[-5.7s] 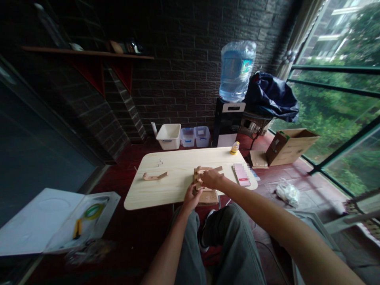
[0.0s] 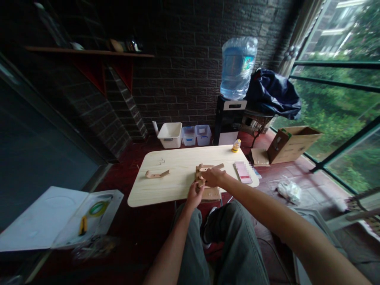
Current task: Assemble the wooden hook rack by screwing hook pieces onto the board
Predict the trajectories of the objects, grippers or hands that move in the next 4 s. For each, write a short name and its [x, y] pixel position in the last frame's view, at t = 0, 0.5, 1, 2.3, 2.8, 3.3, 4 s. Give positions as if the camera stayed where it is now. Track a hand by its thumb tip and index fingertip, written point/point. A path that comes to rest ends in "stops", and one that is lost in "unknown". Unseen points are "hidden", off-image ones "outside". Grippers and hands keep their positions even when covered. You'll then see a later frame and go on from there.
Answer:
yellow and black screwdriver: hidden hidden hidden hidden hidden [207, 180] [230, 171]
right hand: [205, 184]/[205, 178] [206, 183]/[208, 178] [205, 182]/[205, 179] [206, 182]/[207, 177] [205, 182]/[206, 178] [206, 183]/[208, 179] [234, 176]/[229, 172]

